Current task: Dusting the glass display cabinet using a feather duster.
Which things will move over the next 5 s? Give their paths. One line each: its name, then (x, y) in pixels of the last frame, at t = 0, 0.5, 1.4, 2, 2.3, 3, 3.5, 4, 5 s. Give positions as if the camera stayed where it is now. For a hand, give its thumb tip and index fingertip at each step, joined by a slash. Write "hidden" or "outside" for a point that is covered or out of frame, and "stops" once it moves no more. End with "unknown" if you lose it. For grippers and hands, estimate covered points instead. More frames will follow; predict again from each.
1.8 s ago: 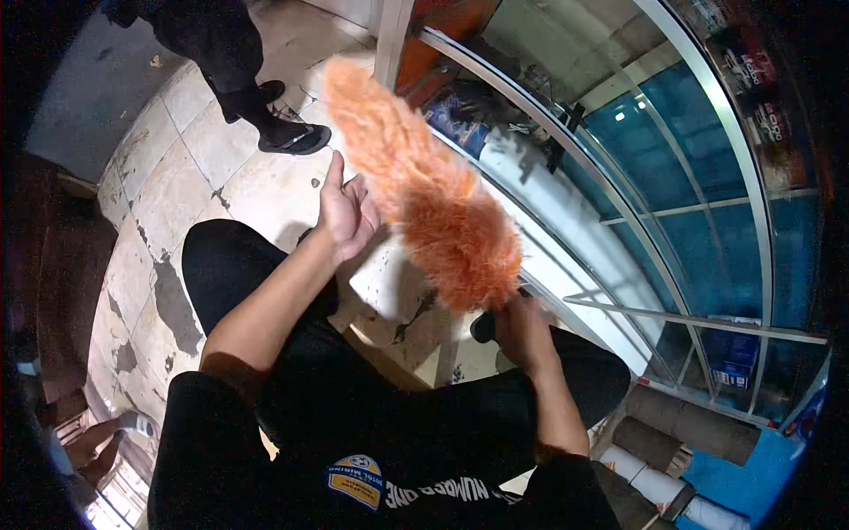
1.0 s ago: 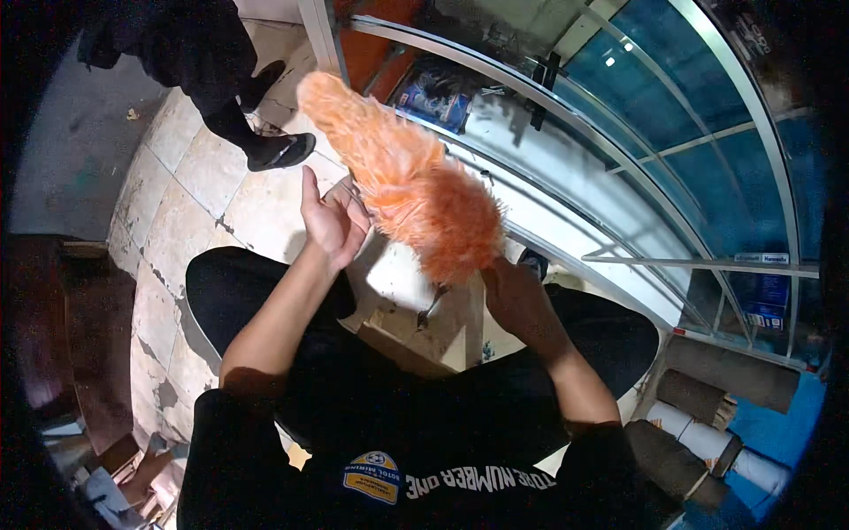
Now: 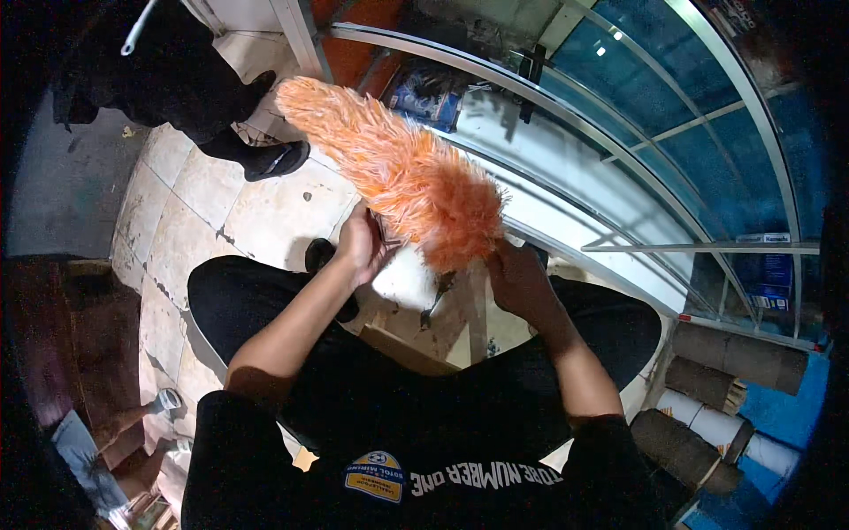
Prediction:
orange feather duster: (402, 172) (388, 202) (397, 225) (507, 161) (492, 137) (434, 147) (452, 180) (406, 215) (418, 303)
thin dark metal pin: (381, 232) hidden hidden (418, 267) (423, 274) (434, 291) (378, 243) (322, 194) hidden
left hand: (370, 189)/(402, 190) (399, 219)/(405, 218) (392, 252)/(392, 244) (394, 282)/(401, 278) (410, 294)/(418, 287) (412, 309)/(415, 299) (361, 195)/(373, 203) (334, 191)/(353, 191) (376, 226)/(372, 227)
right hand: (488, 258)/(487, 247) (470, 269)/(470, 259) (484, 271)/(488, 265) (569, 229)/(572, 221) (554, 204)/(558, 204) (508, 200)/(513, 197) (529, 240)/(526, 234) (489, 279)/(475, 265) (466, 311)/(469, 312)

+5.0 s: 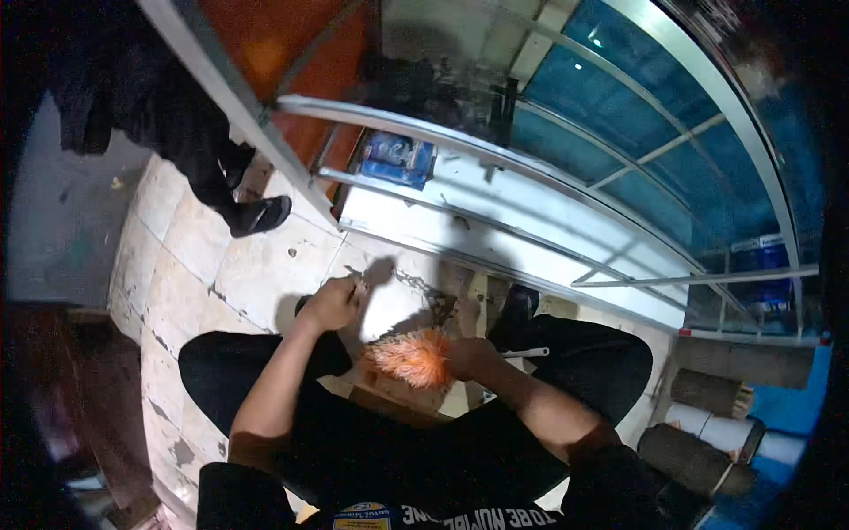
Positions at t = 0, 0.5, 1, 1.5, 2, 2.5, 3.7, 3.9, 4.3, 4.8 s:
orange feather duster: (411, 358) (394, 358) (406, 358) (456, 364) (376, 345) (414, 346) (359, 253) (366, 247) (363, 272) (379, 265)
small metal bolt fitting: (467, 221) (467, 221) (467, 221) (467, 221) (440, 238) (402, 262) (269, 251) (273, 243) (284, 264) (283, 257)
left hand: (362, 290)/(358, 291) (391, 159)/(395, 146) (390, 127)/(386, 109) (458, 260)/(456, 248) (424, 205)/(415, 200) (398, 265)/(397, 255) (249, 235)/(276, 214) (282, 233)/(294, 216) (283, 244)/(301, 220) (276, 240)/(291, 210)
right hand: (459, 364)/(463, 364) (383, 358)/(390, 357) (424, 357)/(395, 370) (499, 384)/(474, 381) (377, 333)/(367, 351) (429, 305)/(444, 310) (470, 333)/(470, 327) (480, 327)/(480, 320) (465, 349)/(469, 345) (464, 335)/(469, 329)

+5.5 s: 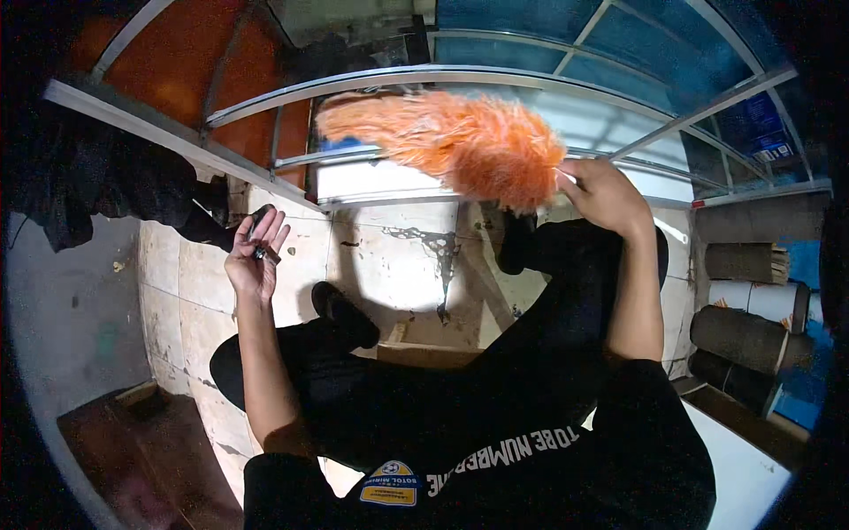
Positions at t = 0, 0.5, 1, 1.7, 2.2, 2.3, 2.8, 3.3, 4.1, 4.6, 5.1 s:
orange feather duster: (454, 143) (476, 145) (475, 205) (415, 286) (413, 279) (416, 276) (434, 275) (415, 286) (413, 287) (414, 259) (358, 206)
small metal bolt fitting: (264, 252) (283, 253) (308, 247) hidden hidden hidden hidden hidden hidden hidden hidden
small gray metal block: hidden hidden hidden hidden hidden hidden hidden hidden hidden (371, 234) (316, 267)
left hand: (252, 245)/(253, 213) (272, 242)/(274, 215) (309, 252)/(307, 229) (335, 101)/(323, 81) (333, 94)/(318, 79) (350, 121)/(337, 110) (388, 185)/(384, 177) (339, 164)/(343, 160) (394, 153)/(391, 153) (371, 217)/(374, 215) (277, 242)/(302, 238)
right hand: (558, 181)/(561, 179) (557, 187)/(560, 191) (566, 232)/(552, 231) (460, 268)/(464, 259) (465, 243)/(459, 232) (464, 240)/(454, 229) (454, 241)/(426, 245) (440, 264)/(422, 283) (447, 278)/(449, 277) (462, 255)/(468, 253) (491, 242)/(484, 233)

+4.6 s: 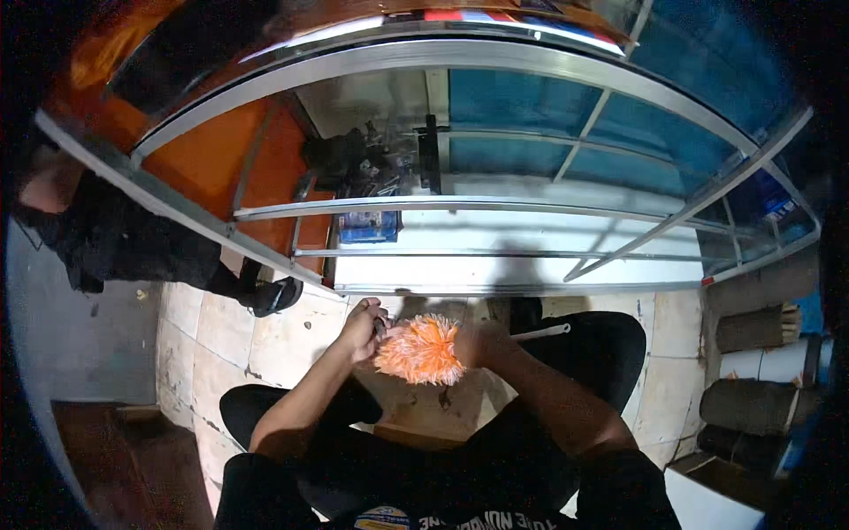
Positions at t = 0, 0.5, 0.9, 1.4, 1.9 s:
orange feather duster: (419, 350) (368, 303) (353, 316) (366, 276) (360, 297)
small gray metal block: (381, 325) (325, 352) (322, 349) (319, 345) (319, 333)
left hand: (382, 310)/(385, 307) (293, 324)/(315, 324) (262, 341)/(306, 310) (269, 333)/(306, 317) (323, 324)/(319, 303)
right hand: (464, 350)/(471, 348) (482, 349)/(477, 339) (452, 358)/(455, 354) (465, 346)/(466, 336) (460, 351)/(466, 346)

